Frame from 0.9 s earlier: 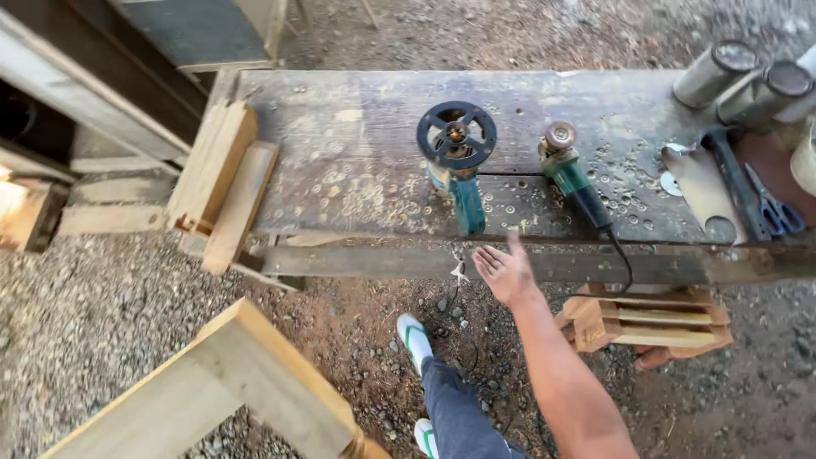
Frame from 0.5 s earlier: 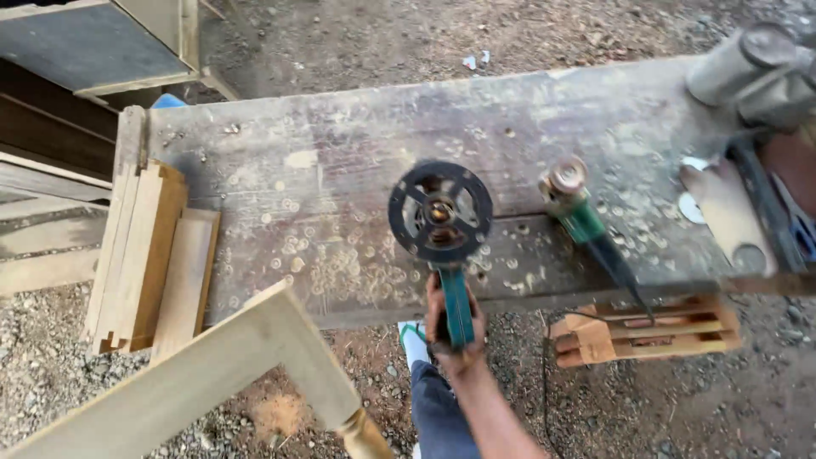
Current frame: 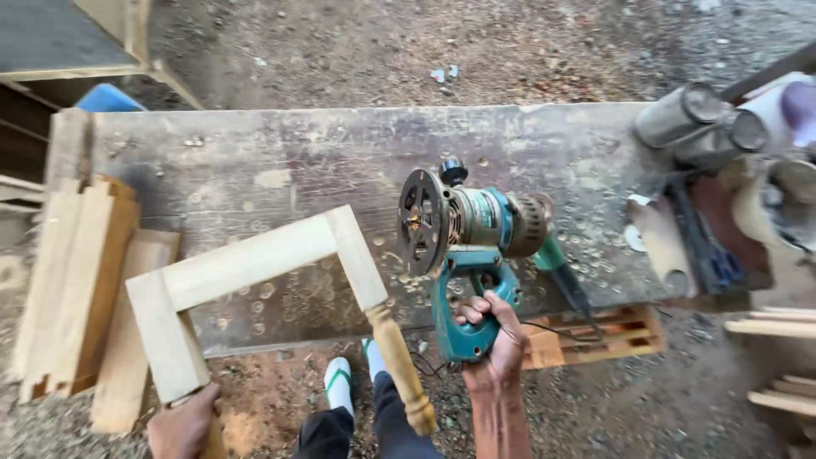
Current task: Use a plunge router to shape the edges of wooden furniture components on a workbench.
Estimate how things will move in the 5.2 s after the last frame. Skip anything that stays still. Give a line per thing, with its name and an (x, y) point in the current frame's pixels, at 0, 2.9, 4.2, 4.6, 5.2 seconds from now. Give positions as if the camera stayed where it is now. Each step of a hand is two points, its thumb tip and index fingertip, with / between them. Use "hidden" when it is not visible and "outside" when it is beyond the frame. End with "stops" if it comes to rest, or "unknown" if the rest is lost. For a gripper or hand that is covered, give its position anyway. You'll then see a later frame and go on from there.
teal plunge router: (474, 229) (477, 285) (465, 259) (469, 254) (464, 245)
wooden frame with two turned legs: (255, 261) hidden (247, 291) (274, 274) (325, 243)
right hand: (493, 298)/(492, 302) (482, 341)/(480, 330) (472, 324)/(468, 317) (471, 316)/(469, 308) (467, 307)/(464, 299)

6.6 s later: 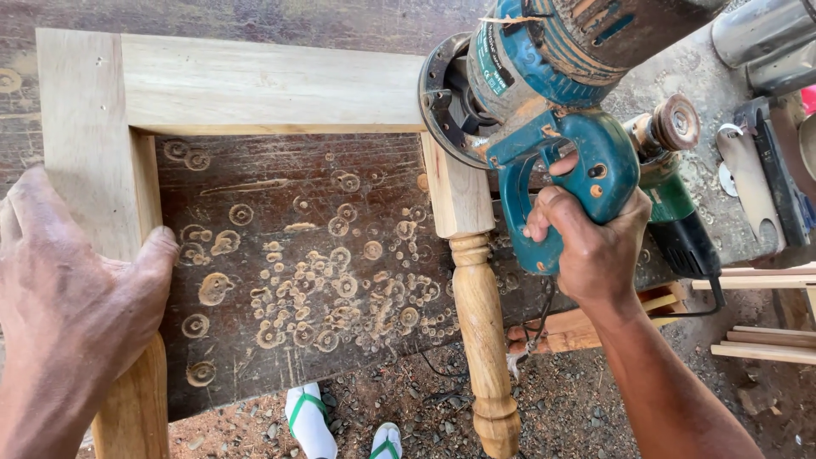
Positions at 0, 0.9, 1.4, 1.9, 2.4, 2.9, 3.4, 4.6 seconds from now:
teal plunge router: (551, 83) (551, 51) (546, 43) (554, 35) (547, 56) (567, 123) (627, 265) (263, 266)
wooden frame with two turned legs: (274, 89) (279, 94) (285, 100) (292, 103) (283, 102) (290, 108) (342, 113) (233, 322)
left hand: (157, 233)/(56, 193) (170, 246)/(69, 201) (178, 250)/(72, 202) (188, 254)/(81, 207) (180, 243)/(83, 198) (180, 240)/(85, 191) (246, 268)/(138, 211) (256, 370)/(290, 368)
right hand: (550, 190)/(553, 174) (551, 156)/(555, 140) (550, 148)/(554, 135) (555, 141)/(558, 126) (540, 162)/(548, 147) (550, 251)/(554, 231) (620, 424)/(648, 373) (320, 403)/(305, 373)

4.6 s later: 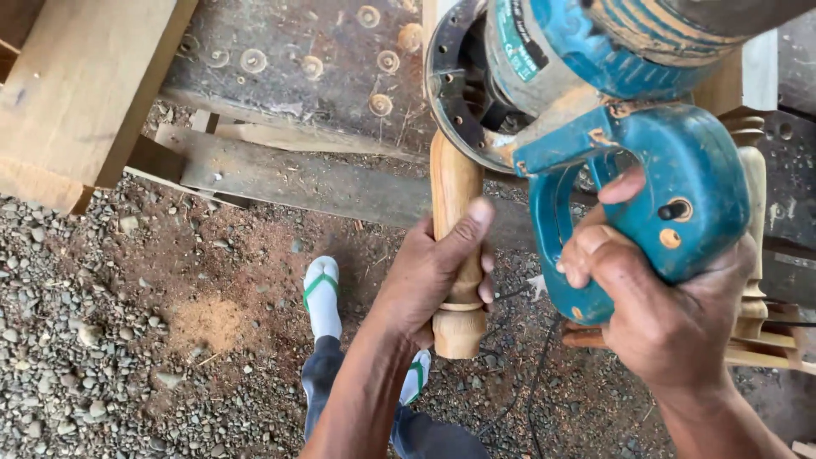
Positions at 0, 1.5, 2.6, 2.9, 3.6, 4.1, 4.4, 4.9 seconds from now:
teal plunge router: (618, 79) outside outside outside (519, 24) (521, 35) (552, 34) (597, 42)
wooden frame with two turned legs: (459, 172) (463, 143) (485, 107) (481, 122) outside outside outside outside
left hand: (482, 215)/(485, 234) (446, 191)/(494, 220) (481, 222)/(514, 226) (483, 231)/(508, 232) outside outside outside outside
right hand: (599, 231)/(612, 193) (600, 186)/(617, 135) (607, 88)/(621, 49) (591, 87)/(607, 48) (486, 148)/(498, 138) (467, 122)/(490, 116) (473, 112)/(497, 106) (518, 117)/(535, 117)

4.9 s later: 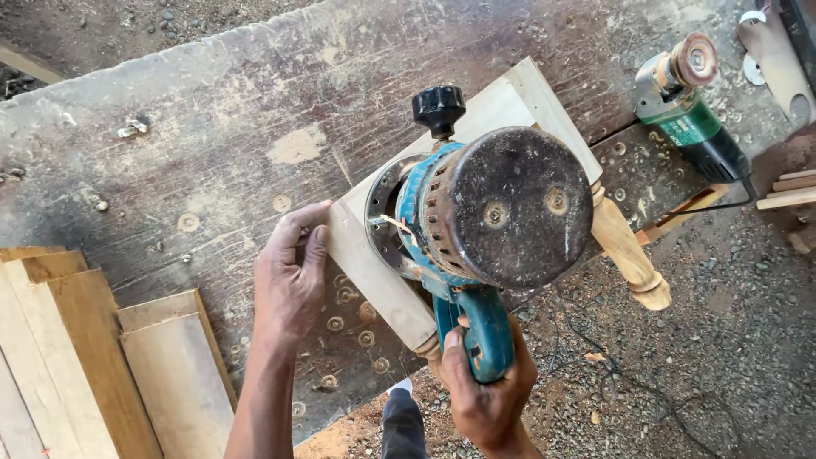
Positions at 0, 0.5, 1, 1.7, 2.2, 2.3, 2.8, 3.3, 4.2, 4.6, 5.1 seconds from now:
teal plunge router: (472, 223) (493, 204) (506, 179) (528, 139) (533, 152) (515, 179) (439, 227) (518, 178) (520, 167) (528, 153) (529, 145)
wooden frame with two turned legs: (414, 159) (386, 187) (386, 182) (393, 172) (416, 164) (410, 187) (476, 150) (423, 214) (382, 225) (386, 216) (382, 213)
left hand: (327, 230)/(326, 207) (324, 231)/(326, 208) (318, 231)/(318, 207) (318, 232)/(317, 210) (379, 161)/(370, 167) (390, 151)/(389, 156) (413, 170)/(395, 175) (416, 184)/(399, 192) (350, 231)/(326, 227) (353, 237)/(320, 244) (354, 239)/(320, 239)
right hand: (456, 337)/(466, 319) (471, 319)/(482, 300) (484, 296)/(492, 281) (507, 255)/(512, 237) (487, 272)/(499, 261) (471, 306)/(484, 286) (422, 358)/(437, 338) (508, 305)/(517, 296) (554, 228)/(552, 216) (564, 215)/(564, 204) (568, 205)/(566, 187)

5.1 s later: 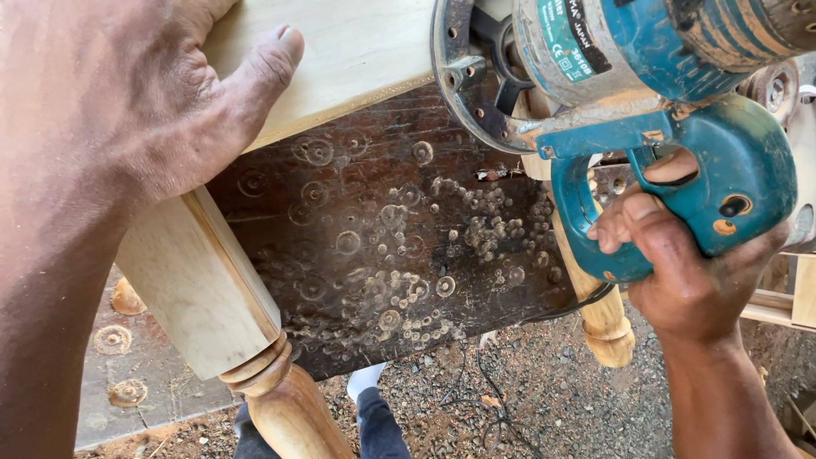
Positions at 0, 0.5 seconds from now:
left hand: (286, 52)/(232, 25) (296, 121)/(224, 8)

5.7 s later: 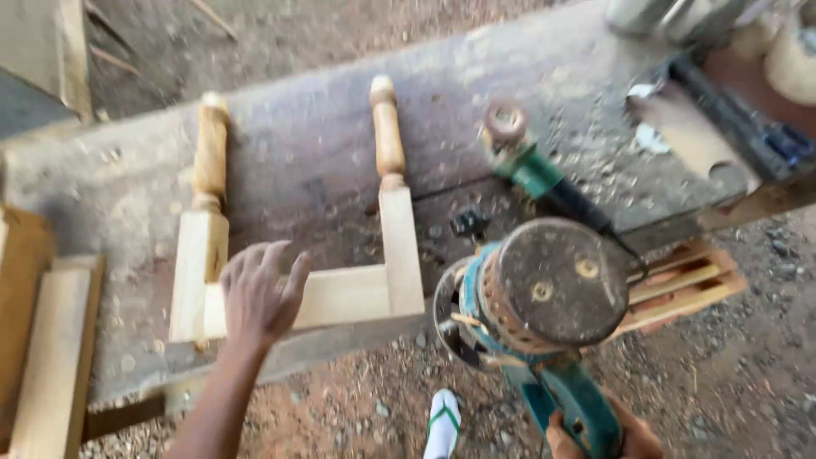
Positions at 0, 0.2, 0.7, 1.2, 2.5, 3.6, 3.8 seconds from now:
teal plunge router: (529, 306) (523, 301) (487, 311) (470, 309) (465, 258) (431, 195) (430, 187)
wooden frame with two turned legs: (319, 297) (325, 295) (356, 261) hidden (330, 283) (304, 300) (302, 303)
left hand: (304, 258)/(286, 253) (320, 256)/(302, 282) (327, 236)/(303, 250) unknown
right hand: (554, 431)/(564, 400) (545, 429)/(552, 397) (506, 398)/(505, 368) (488, 377)/(486, 360) (488, 340)/(484, 317) (463, 262)/(454, 250) (462, 254)/(454, 244)

